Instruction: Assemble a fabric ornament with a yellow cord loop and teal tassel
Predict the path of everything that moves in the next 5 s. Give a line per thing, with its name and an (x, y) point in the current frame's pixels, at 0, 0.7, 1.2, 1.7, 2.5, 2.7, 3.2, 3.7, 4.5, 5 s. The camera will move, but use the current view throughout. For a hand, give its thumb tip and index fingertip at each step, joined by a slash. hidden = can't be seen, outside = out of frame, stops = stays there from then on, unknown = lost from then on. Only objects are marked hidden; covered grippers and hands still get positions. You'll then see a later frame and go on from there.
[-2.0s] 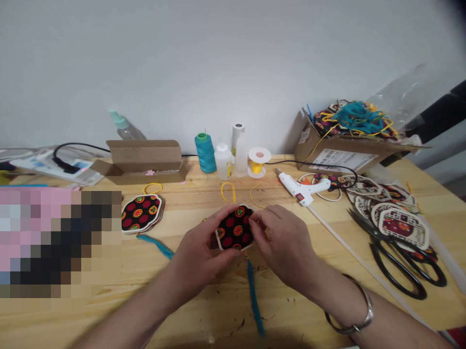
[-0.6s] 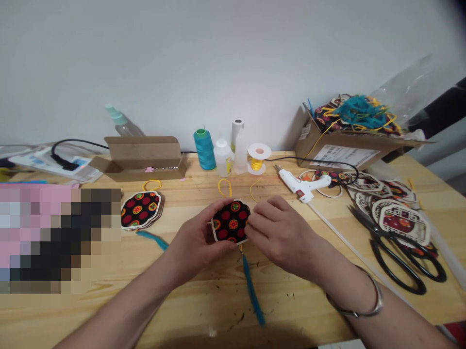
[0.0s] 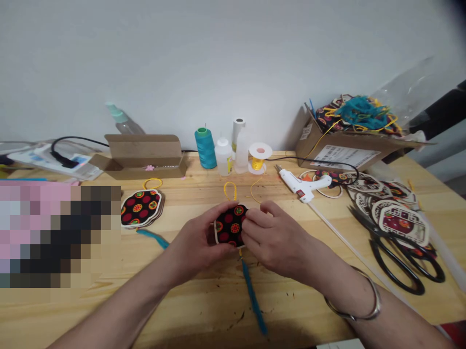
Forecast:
black floral fabric ornament with yellow loop and teal tassel: (232, 226) (233, 223) (231, 220) (239, 231) (242, 235) (242, 235) (243, 231) (243, 228) (243, 231) (243, 232)
left hand: (235, 248)/(237, 205) (236, 245)/(233, 200) (234, 241)/(231, 198) (238, 254)/(240, 206) (239, 259)/(243, 209) (238, 258)/(243, 209) (237, 248)/(239, 206) (227, 224)/(228, 208) (231, 227)/(233, 219) (229, 228)/(233, 216)
right hand: (247, 239)/(248, 241) (276, 202)/(276, 209) (266, 303)/(258, 329) (251, 208)/(244, 215) (250, 212)/(254, 221) (250, 211)/(254, 222) (250, 209)/(256, 219) (251, 208)/(257, 218) (251, 210)/(253, 216) (252, 213)/(255, 219)

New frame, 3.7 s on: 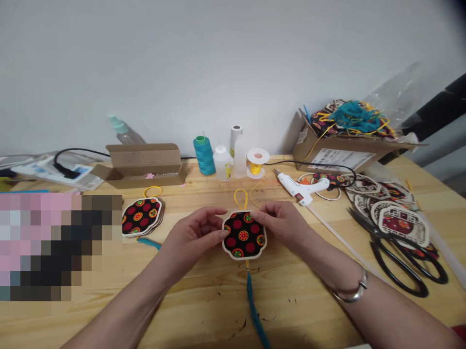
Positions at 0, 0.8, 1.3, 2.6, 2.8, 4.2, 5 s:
left hand: (227, 230)/(227, 214) (231, 234)/(233, 225) (229, 235)/(233, 222) (227, 236)/(234, 224) (239, 246)/(234, 215) (245, 254)/(237, 206) (247, 254)/(242, 206)
right hand: (251, 213)/(257, 223) (251, 216)/(253, 221) (252, 218)/(254, 224) (252, 220)/(254, 224) (252, 220)/(254, 224) (260, 243)/(253, 234) (254, 226)/(253, 227)

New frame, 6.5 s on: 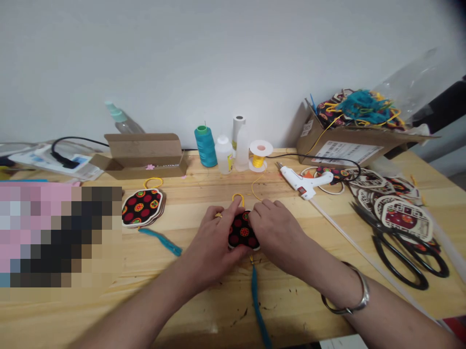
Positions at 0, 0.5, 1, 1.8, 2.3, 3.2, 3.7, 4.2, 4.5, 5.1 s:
right hand: (257, 227)/(252, 224) (260, 205)/(260, 210) (256, 218)/(255, 220) (287, 226)/(298, 236) (262, 230)/(263, 240) (250, 242)/(259, 249) (259, 217)/(260, 223) unknown

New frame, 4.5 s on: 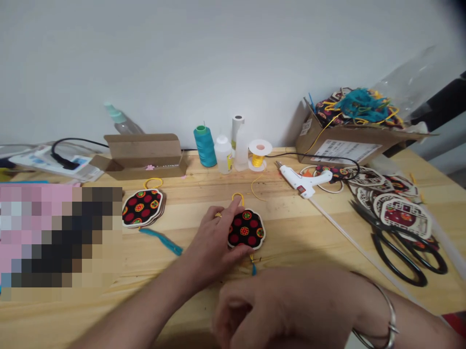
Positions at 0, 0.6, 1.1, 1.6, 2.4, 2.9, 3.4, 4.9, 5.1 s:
left hand: (246, 244)/(243, 197) (248, 245)/(243, 198) (247, 244)/(243, 198) (247, 244)/(243, 197) (249, 244)/(239, 192) (247, 242)/(232, 188) (248, 243)/(234, 191) (242, 244)/(229, 186) (241, 245)/(231, 190)
right hand: outside (259, 214)/(259, 220) (260, 218)/(259, 222) (258, 204)/(259, 213) (244, 224)/(242, 224) (242, 227)/(240, 229) (270, 281)/(270, 295) (260, 245)/(244, 205) (260, 246)/(243, 207)

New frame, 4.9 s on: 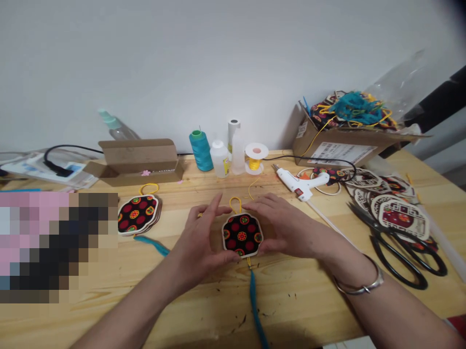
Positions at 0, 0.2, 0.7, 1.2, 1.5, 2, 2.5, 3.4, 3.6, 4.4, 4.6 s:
left hand: (239, 250)/(224, 191) (237, 251)/(227, 195) (237, 252)/(230, 197) (238, 253)/(230, 198) (238, 254)/(230, 198) (244, 254)/(235, 198) (246, 253)/(231, 195) (241, 252)/(220, 190) (243, 253)/(221, 191) (244, 252)/(229, 193) (241, 251)/(227, 192)
right hand: (257, 251)/(240, 210) (257, 252)/(239, 212) (256, 253)/(236, 215) (255, 255)/(239, 219) (255, 254)/(236, 208) (251, 257)/(237, 204) (233, 235)/(232, 234) (226, 232)/(225, 233) (229, 233)/(229, 234) (235, 236)/(230, 242) (231, 240)/(228, 243)

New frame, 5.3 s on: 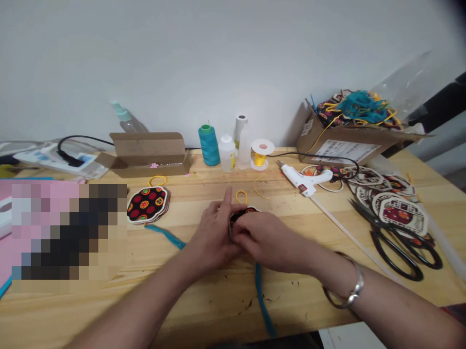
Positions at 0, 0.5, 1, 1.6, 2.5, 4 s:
right hand: (242, 242)/(240, 249) (269, 239)/(266, 249) (259, 219)/(252, 210) (251, 208)/(251, 214) (266, 219)/(262, 222) (239, 272)/(237, 227)

